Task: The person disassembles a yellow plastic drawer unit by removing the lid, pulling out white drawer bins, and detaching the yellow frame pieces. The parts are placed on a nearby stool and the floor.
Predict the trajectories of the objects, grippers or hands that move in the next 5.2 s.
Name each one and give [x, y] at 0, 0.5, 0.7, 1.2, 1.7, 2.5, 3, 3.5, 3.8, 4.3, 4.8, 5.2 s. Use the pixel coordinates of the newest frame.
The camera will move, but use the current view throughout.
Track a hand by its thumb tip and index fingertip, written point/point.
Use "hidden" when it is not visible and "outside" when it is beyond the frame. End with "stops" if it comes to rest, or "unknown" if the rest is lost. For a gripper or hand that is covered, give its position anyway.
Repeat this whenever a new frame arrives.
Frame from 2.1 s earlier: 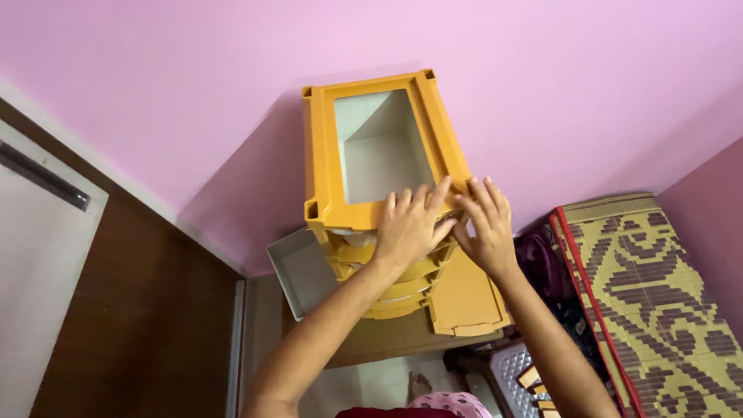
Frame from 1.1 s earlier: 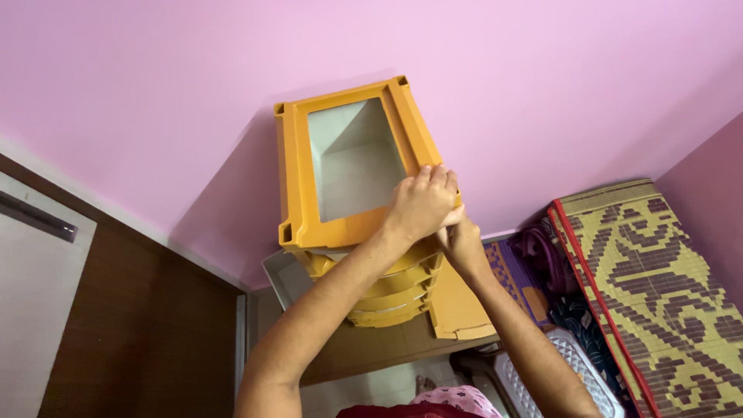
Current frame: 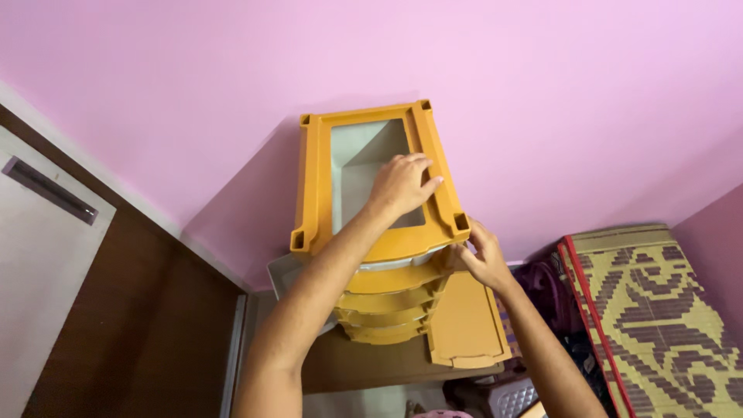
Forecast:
yellow rectangular plastic frame: [375, 180] [374, 179] [376, 180] [370, 188] [371, 192] [383, 192] [387, 189] [393, 193] [397, 199] [395, 193] [392, 183] [386, 137]
left hand: [440, 179]/[427, 161] [436, 119]/[414, 98] [435, 114]/[415, 103] [431, 115]/[420, 112] [431, 110]/[420, 106] [373, 108]/[357, 110] [321, 113]/[307, 126] [321, 104]/[314, 113] [325, 107]/[320, 117] [312, 134]/[305, 146] [310, 127]/[309, 145] [289, 76]/[287, 88]
right hand: [457, 243]/[453, 215] [455, 244]/[450, 222] [452, 245]/[451, 221] [446, 256]/[445, 228] [450, 257]/[448, 229] [477, 185]/[467, 196] [396, 133]/[399, 119] [341, 123]/[335, 110] [347, 119]/[341, 111] [402, 119]/[384, 105] [417, 125]/[393, 99] [427, 79]/[397, 44]

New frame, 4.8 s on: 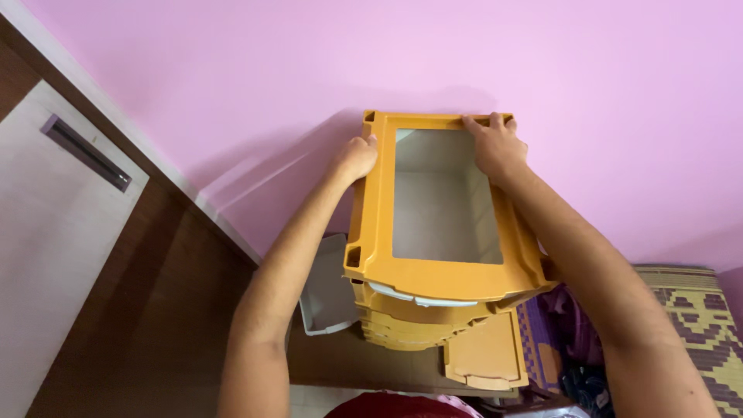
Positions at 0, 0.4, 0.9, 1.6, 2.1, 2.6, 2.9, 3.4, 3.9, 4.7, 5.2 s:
yellow rectangular plastic frame: [447, 202] [456, 155] [511, 197] [627, 257] [607, 258] [563, 314] [528, 342] [499, 330] [494, 327] [538, 346] [538, 346]
left hand: [373, 132]/[366, 149] [370, 81]/[361, 91] [457, 129]/[442, 132] [621, 204]/[590, 158] [595, 237]/[557, 207] [545, 283]/[515, 263] [508, 316]/[487, 308] [487, 333]/[476, 333] [484, 344]/[472, 338] [482, 350]/[476, 344] [496, 342]/[493, 332]
right hand: [486, 146]/[465, 115] [512, 103]/[487, 62] [579, 153]/[561, 110] [730, 237]/outside [707, 344]/[709, 353] [609, 355]/[592, 342] [575, 354]/[571, 348] [536, 331]/[539, 329] [506, 330]/[503, 330] [499, 324]/[503, 327] [514, 320]/[506, 318]

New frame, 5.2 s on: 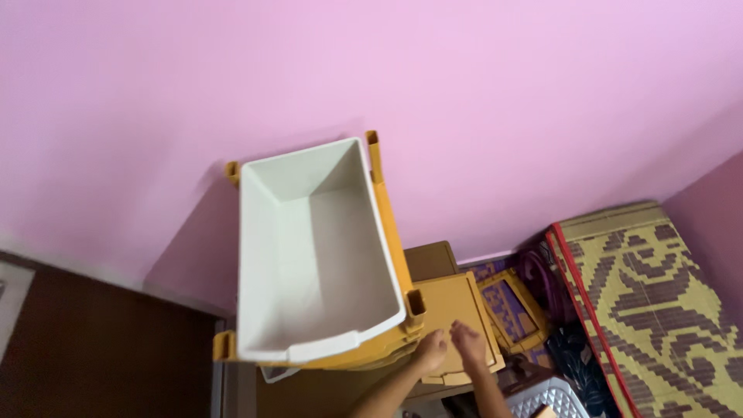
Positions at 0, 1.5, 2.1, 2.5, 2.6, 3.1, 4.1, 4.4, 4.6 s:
white plastic drawer bin: [316, 252] [358, 214] [357, 202] [313, 178] [293, 189] [168, 239] [250, 290] [278, 303] [291, 312]
left hand: [446, 338]/[444, 326] [274, 222]/[251, 193] [254, 212]/[233, 178] [161, 219]/[138, 179] [118, 228]/[90, 188] outside [161, 323]/[146, 313] [199, 332]/[187, 327] [215, 336]/[203, 332]
right hand: [455, 313]/[449, 311] [375, 230]/[380, 191] [378, 224]/[380, 182] [327, 215]/[321, 152] [299, 220]/[287, 154] [151, 267]/[125, 217] [258, 304]/[245, 267] [288, 306]/[273, 276] [298, 313]/[283, 282]

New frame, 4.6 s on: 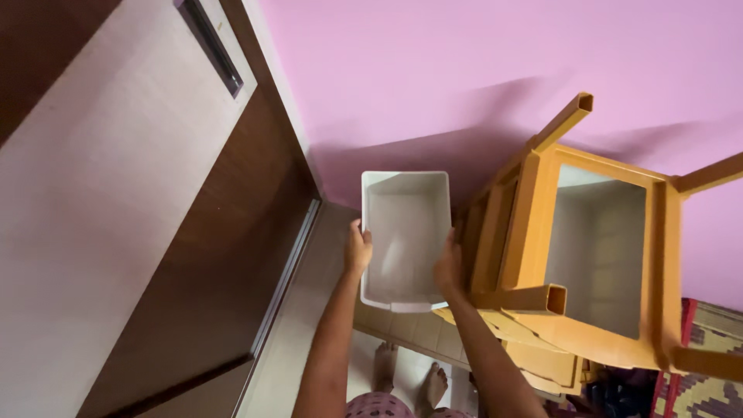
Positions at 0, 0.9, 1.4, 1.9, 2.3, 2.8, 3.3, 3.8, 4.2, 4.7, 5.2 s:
white plastic drawer bin: [405, 240] [414, 251] [413, 245] [415, 242] [414, 246] [412, 248] [410, 252] [418, 262] [418, 260] [409, 254] [409, 254]
left hand: [369, 227]/[359, 216] [384, 245]/[377, 238] [383, 244]/[378, 237] [384, 243]/[381, 232] [388, 254]/[381, 239] [390, 268]/[377, 249] [374, 294]/[374, 271] [370, 299]/[375, 272] [376, 304]/[373, 281] [410, 280]/[405, 267] [500, 268]/[508, 254]
right hand: [446, 257]/[453, 223] [443, 272]/[454, 249] [440, 266]/[455, 243] [440, 264]/[456, 243] [438, 268]/[453, 246] [434, 277]/[449, 255] [428, 303]/[444, 278] [428, 321]/[442, 295] [434, 325]/[444, 303] [436, 331]/[444, 308] [501, 338]/[491, 316]

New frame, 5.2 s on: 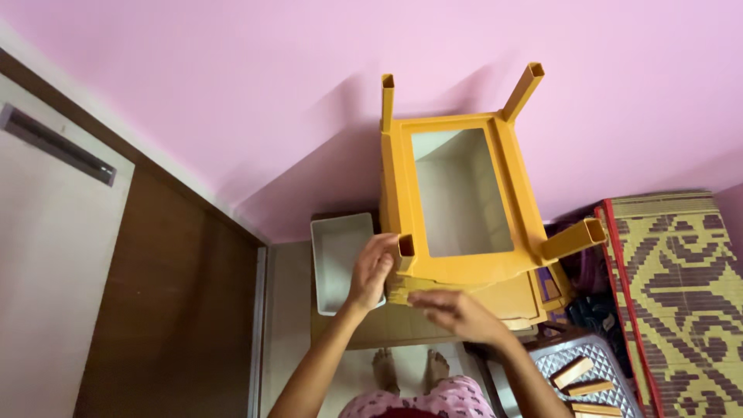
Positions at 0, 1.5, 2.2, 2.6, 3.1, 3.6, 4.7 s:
yellow square plastic post: [404, 252] [446, 240] [490, 230] [551, 249] [603, 261] [603, 259] [597, 269]
left hand: [390, 256]/[399, 239] [420, 272]/[416, 259] [476, 246]/[477, 221] [529, 258]/[536, 235] [558, 272]/[563, 239] [547, 264]/[555, 234] [549, 273]/[559, 250]
right hand: [431, 313]/[416, 298] [423, 234]/[429, 224] [477, 236]/[486, 224] [535, 248]/[547, 241] [564, 246]/[591, 251] [558, 246]/[586, 240] [556, 250]/[584, 256]

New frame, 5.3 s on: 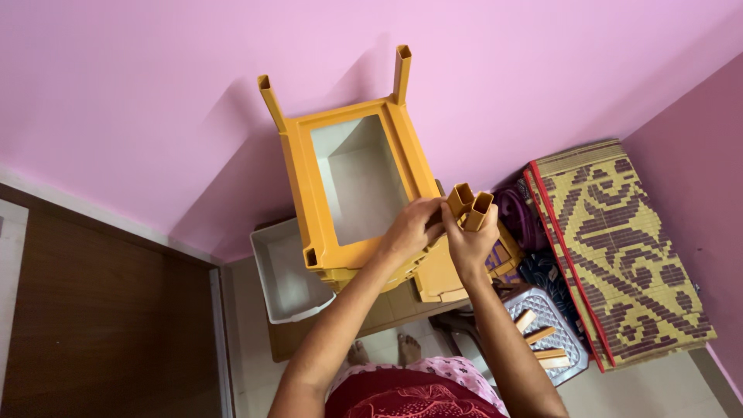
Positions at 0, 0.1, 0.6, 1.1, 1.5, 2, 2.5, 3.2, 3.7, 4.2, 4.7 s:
yellow square plastic post: [477, 212] [477, 212] [473, 194] [451, 180] [387, 139] [329, 135] [316, 134] [316, 129] [329, 130] [392, 124] [449, 127]
yellow square plastic post: [459, 200] [459, 199] [453, 184] [429, 176] [367, 150] [314, 148] [295, 144] [298, 137] [311, 132] [376, 119] [438, 122]
yellow square plastic post: [272, 103] [272, 103] [272, 103] [272, 103] [272, 103] [272, 103] [263, 101] [261, 100] [271, 79] [344, 97] [417, 115]
left hand: [448, 225]/[450, 200] [449, 223]/[451, 199] [442, 213]/[441, 189] [421, 203]/[418, 177] [328, 148]/[313, 131] [298, 133]/[275, 112] [293, 126]/[282, 110] [288, 121]/[279, 104] [302, 111]/[291, 92] [353, 126]/[346, 105] [394, 114]/[386, 94]
right hand: [445, 204]/[469, 202] [445, 204]/[469, 202] [441, 191]/[466, 191] [420, 185]/[437, 175] [361, 157]/[370, 143] [306, 144]/[310, 142] [287, 136]/[288, 133] [287, 129]/[301, 123] [301, 129]/[317, 121] [366, 113]/[375, 109] [419, 114]/[433, 109]

